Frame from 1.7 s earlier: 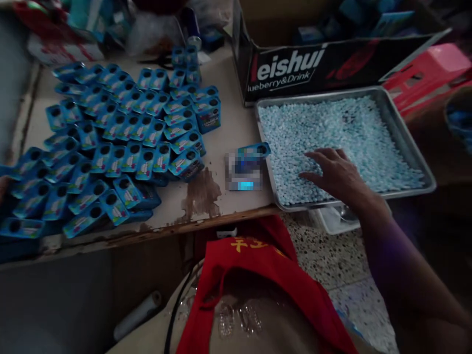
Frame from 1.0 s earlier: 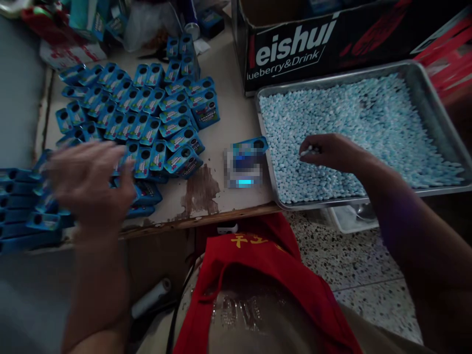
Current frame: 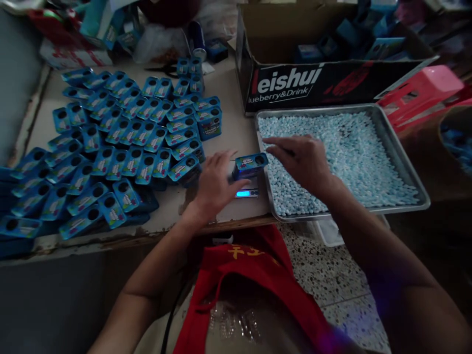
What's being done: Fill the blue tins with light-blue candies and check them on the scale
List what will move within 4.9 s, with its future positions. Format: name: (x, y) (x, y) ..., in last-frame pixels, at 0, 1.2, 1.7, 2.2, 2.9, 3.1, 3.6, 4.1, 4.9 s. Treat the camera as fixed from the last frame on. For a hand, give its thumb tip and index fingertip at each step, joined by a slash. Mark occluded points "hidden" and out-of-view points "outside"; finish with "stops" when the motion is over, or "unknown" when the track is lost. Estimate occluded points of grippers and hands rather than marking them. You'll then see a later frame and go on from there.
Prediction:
blue candy tin: (251, 163) hidden (5, 157) stops
blue candy tin: (184, 169) (211, 174) (245, 164) stops
right hand: (269, 148)/(262, 146) (220, 178)/(219, 185) (271, 167)/(269, 164) (288, 179)/(281, 176) (281, 166)/(276, 164) (287, 165)/(281, 163) (249, 158)/(252, 155) (277, 140)/(278, 137) (286, 153)/(284, 150)

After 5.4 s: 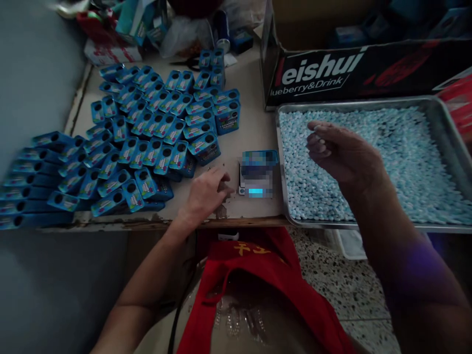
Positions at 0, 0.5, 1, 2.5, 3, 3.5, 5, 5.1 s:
blue candy tin: (204, 147) (204, 147) (204, 147) (244, 152) (259, 163) stops
left hand: (227, 189)/(228, 183) (223, 191)/(227, 190) (279, 155)/(288, 147) unknown
right hand: (308, 132)/(309, 128) (325, 162)/(329, 155) (332, 158)/(335, 162) (253, 157)/(252, 157) (296, 164)/(298, 163) (297, 161)/(294, 163) (305, 184)/(296, 176) (312, 181)/(304, 177)

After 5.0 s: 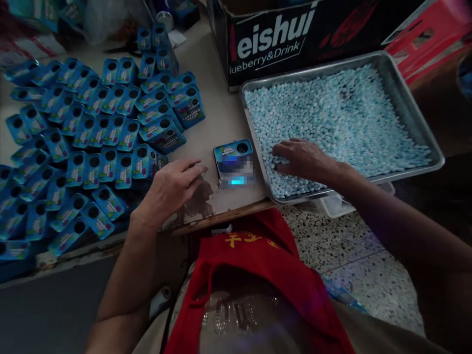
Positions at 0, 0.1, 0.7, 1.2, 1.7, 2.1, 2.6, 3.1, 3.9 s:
left hand: (198, 178)/(205, 172) (199, 176)/(206, 170) (195, 173)/(201, 164) (191, 178)/(199, 167) (189, 174)/(196, 165) (189, 159)/(194, 144) (189, 166)/(195, 152) (194, 166)/(201, 155) (194, 169)/(198, 155)
right hand: (282, 164)/(273, 158) (288, 159)/(281, 157) (267, 143)/(264, 142) (238, 152)/(237, 150) (299, 135)/(298, 136) (271, 145)/(271, 143) (238, 150)/(238, 149) (275, 152)/(268, 152) (269, 141)/(260, 141)

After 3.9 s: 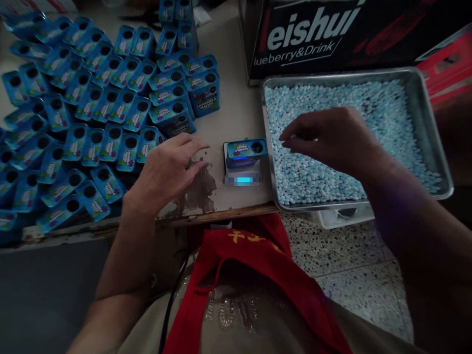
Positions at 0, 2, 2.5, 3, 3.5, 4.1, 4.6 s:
blue candy tin: (246, 150) hidden hidden outside stops
blue candy tin: (204, 88) (204, 88) (204, 88) (204, 88) (239, 154) (246, 156) (246, 156)
right hand: (287, 143)/(276, 142) (290, 155)/(285, 156) (287, 168)/(283, 159) (294, 147)/(289, 146) (265, 147)/(253, 159) (272, 134)/(278, 130) (295, 140)/(296, 135)

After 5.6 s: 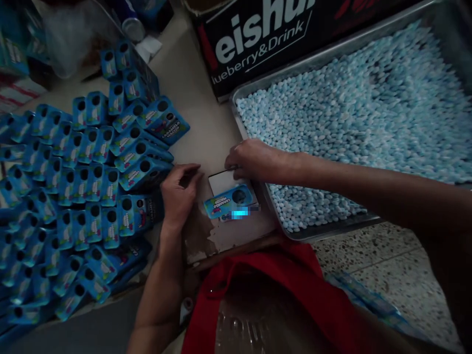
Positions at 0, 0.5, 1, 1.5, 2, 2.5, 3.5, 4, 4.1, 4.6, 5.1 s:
blue candy tin: (229, 202) (229, 202) (229, 202) (229, 202) (229, 202) (241, 188) (216, 201) (232, 196) (236, 198) stops
left hand: (200, 173)/(200, 168) (150, 189)/(158, 196) (182, 193)/(176, 203) (250, 185)/(258, 187) (267, 172)/(264, 162) (234, 195)/(229, 185) (222, 209)/(201, 194) (233, 211)/(210, 183) (220, 213)/(197, 186) (203, 195)/(196, 188) (204, 180)/(210, 171)
right hand: (238, 173)/(230, 176) (227, 162)/(227, 159) (302, 151)/(296, 153) (286, 190)/(292, 186) (297, 168)/(295, 171) (275, 159)/(267, 169) (261, 170)/(257, 171) (242, 162)/(239, 163) (254, 154)/(251, 153) (302, 173)/(296, 173) (290, 179)/(287, 180)

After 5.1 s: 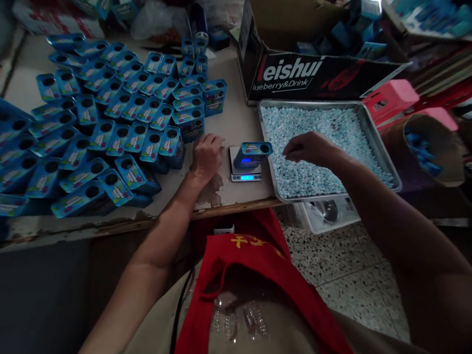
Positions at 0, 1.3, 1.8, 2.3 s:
right hand: (285, 158)/(283, 158) (280, 161)/(286, 163) (280, 156)/(284, 154) (269, 149)/(259, 145)

